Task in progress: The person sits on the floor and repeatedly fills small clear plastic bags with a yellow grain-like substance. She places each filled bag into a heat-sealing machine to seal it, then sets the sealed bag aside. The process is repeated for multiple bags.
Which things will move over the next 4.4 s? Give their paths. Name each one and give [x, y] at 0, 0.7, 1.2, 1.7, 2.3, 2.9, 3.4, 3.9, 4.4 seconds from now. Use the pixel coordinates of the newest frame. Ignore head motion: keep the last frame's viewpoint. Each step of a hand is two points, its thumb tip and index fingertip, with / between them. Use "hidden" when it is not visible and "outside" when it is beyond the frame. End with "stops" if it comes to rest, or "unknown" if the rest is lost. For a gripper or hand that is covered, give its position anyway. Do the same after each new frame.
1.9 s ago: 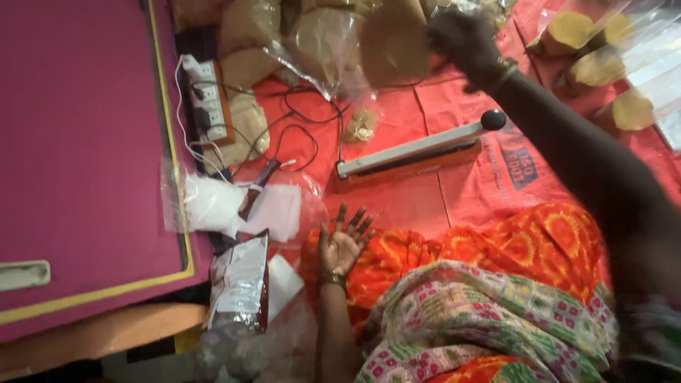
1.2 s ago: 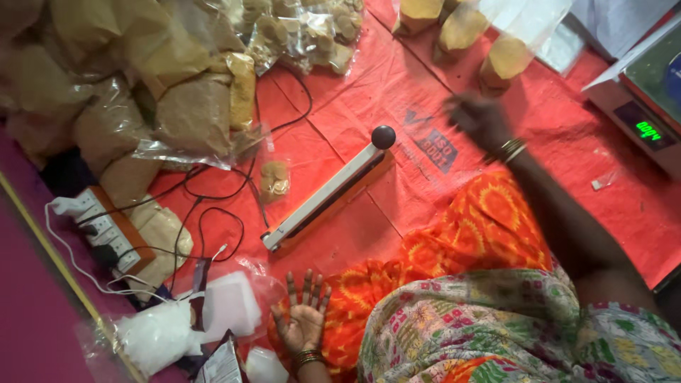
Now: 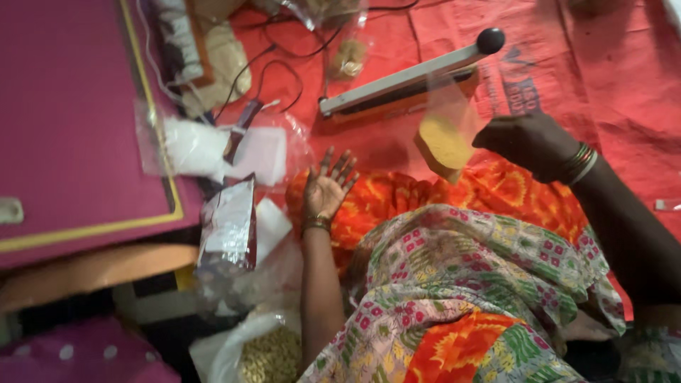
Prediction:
clear bag of yellow grain: [445, 144] [417, 154] [414, 157] [419, 160] [421, 154] [416, 152] [404, 144] [406, 143] [404, 132]
left hand: [311, 167]/[331, 148] [393, 148]/[392, 134] [394, 143]/[396, 140] [390, 149]/[391, 146] [389, 155]/[388, 141] [383, 140]/[386, 144] [370, 129]/[376, 134] [373, 133]/[374, 135] [370, 120]/[372, 131]
right hand: [496, 146]/[487, 142] [434, 174]/[438, 143] [439, 154]/[436, 156] [489, 164]/[490, 160] [468, 161]/[466, 145] [465, 127]/[459, 133] [441, 115]/[437, 120] [440, 115]/[435, 121] [439, 96]/[438, 108]

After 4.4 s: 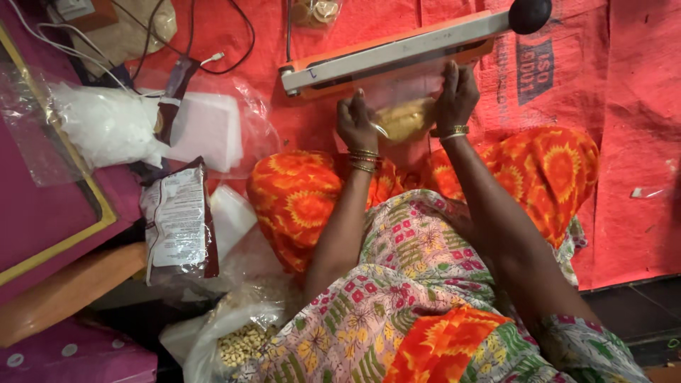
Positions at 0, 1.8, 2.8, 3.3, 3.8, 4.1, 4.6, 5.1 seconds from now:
heat sealer with black-knobbed lever: [396, 55] [391, 47] [405, 51] [413, 54] [413, 54] [413, 54] [413, 54] [404, 66]
clear bag of yellow grain: [404, 118] [410, 102] [410, 102] [410, 102] [410, 106] [403, 110] [399, 109] [406, 116]
left hand: [359, 94]/[362, 108] [327, 111]/[327, 109] [332, 175]/[358, 157] [342, 175]/[365, 162] [347, 176]/[367, 163] [350, 178]/[369, 162] [351, 176]/[368, 160] [343, 137]/[344, 127]
right hand: [453, 64]/[449, 77] outside unknown

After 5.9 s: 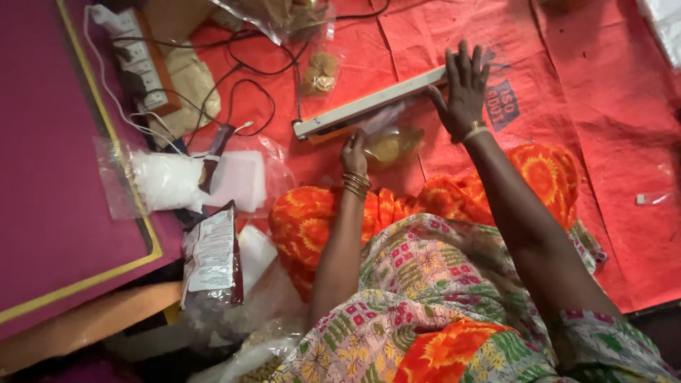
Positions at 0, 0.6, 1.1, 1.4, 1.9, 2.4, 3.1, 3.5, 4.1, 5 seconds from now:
clear bag of yellow grain: [392, 145] [400, 194] [438, 180] [510, 151] [424, 22] hidden hidden hidden hidden hidden
clear bag of yellow grain: outside outside outside outside outside outside outside outside [567, 98] [400, 153]
left hand: [359, 134]/[362, 133] [358, 166]/[368, 179] [370, 168]/[381, 162] [476, 226]/[478, 210] [493, 231]/[489, 201] [494, 226]/[486, 191] [375, 203]/[372, 196] [313, 195]/[308, 192] [312, 192]/[307, 189] [326, 180]/[320, 170]
right hand: [427, 87]/[451, 48] [447, 156]/[416, 165] [443, 199]/[432, 166] [508, 171]/[520, 137] [460, 23]/outside [396, 130]/[383, 91] [566, 84]/[582, 54] outside [622, 49]/[629, 56] [448, 165]/[448, 144]

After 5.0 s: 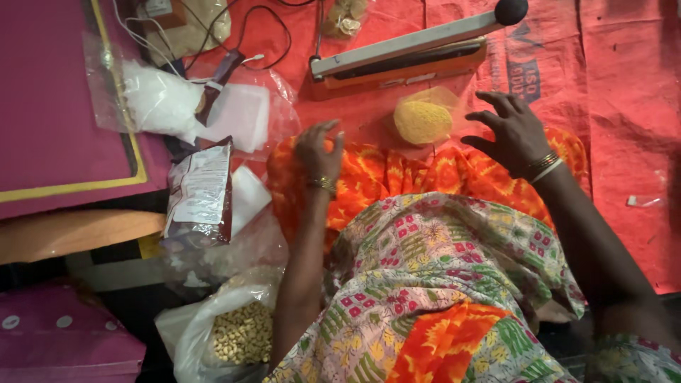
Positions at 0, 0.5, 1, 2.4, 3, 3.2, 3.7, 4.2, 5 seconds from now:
clear bag of yellow grain: [422, 120] [423, 123] [426, 125] [432, 121] [424, 133] [424, 135] [421, 131] [422, 134] [427, 136]
left hand: [341, 135]/[336, 124] [404, 108]/[407, 102] [396, 106]/[399, 106] [406, 110]/[409, 107] [389, 108]/[394, 112] [389, 107]/[394, 110] [388, 105]/[391, 108] [391, 108]/[392, 110] [409, 118]/[409, 116]
right hand: [468, 140]/[473, 118] [420, 138]/[423, 113] [472, 130]/[473, 131] [477, 124]/[471, 118] [473, 107]/[465, 113] [470, 102]/[461, 108] [463, 103]/[456, 107] [464, 105]/[456, 108] [449, 101]/[456, 84]

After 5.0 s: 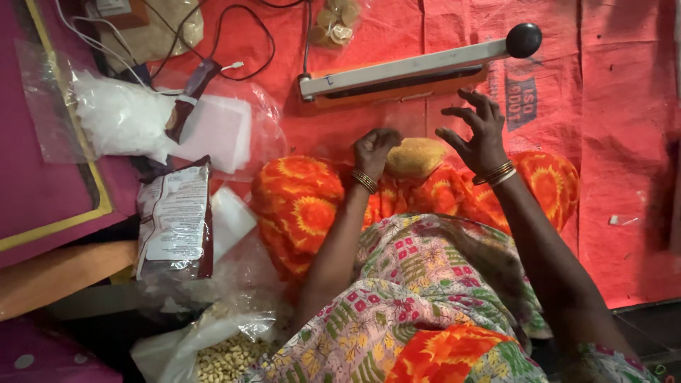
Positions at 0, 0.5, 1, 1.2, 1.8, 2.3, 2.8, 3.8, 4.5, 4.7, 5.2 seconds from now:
clear bag of yellow grain: [414, 157] [416, 158] [414, 160] [415, 159] [414, 158] [414, 158] [414, 161] [413, 160] [404, 141] [402, 129] [400, 127]
left hand: [395, 138]/[395, 135] [390, 133]/[394, 127] [390, 131]/[397, 130] [389, 132]/[396, 130] [386, 132]/[391, 131] [385, 132]/[390, 132] [382, 134]/[387, 136] [380, 135]/[383, 135] [361, 120]/[364, 132] [360, 108]/[362, 114] [358, 106]/[363, 106]
right hand: [438, 132]/[446, 113] [409, 143]/[411, 136] [459, 144]/[455, 139] [490, 140]/[483, 136] [465, 148]/[465, 117] [461, 140]/[452, 141] [459, 138]/[449, 139] [457, 135]/[448, 138] [444, 98]/[440, 104] [446, 87]/[441, 94] [447, 86]/[443, 95]

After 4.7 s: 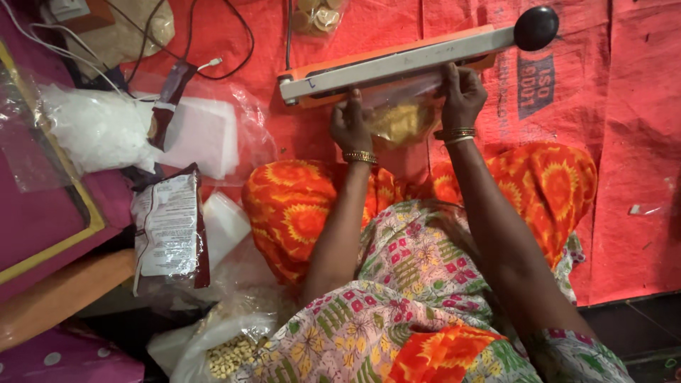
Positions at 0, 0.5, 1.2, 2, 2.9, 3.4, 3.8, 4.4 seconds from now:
heat sealer with black-knobbed lever: [398, 68] [398, 68] [392, 61] [390, 45] [410, 46] [416, 32] stops
clear bag of yellow grain: [400, 121] [399, 119] [400, 112] [413, 106] [413, 106] [413, 106] [406, 106] [408, 114]
left hand: [353, 97]/[357, 103] [351, 95]/[358, 93] [352, 89]/[351, 81] [308, 119]/[314, 116] [299, 156]/[335, 132] [300, 156]/[335, 134] [303, 158]/[336, 136] [306, 162]/[336, 139]
right hand: [452, 67]/[446, 75] [453, 65]/[449, 75] [501, 14]/outside outside outside [468, 35]/[498, 13] [411, 65]/[440, 27] [426, 80]/[453, 33]

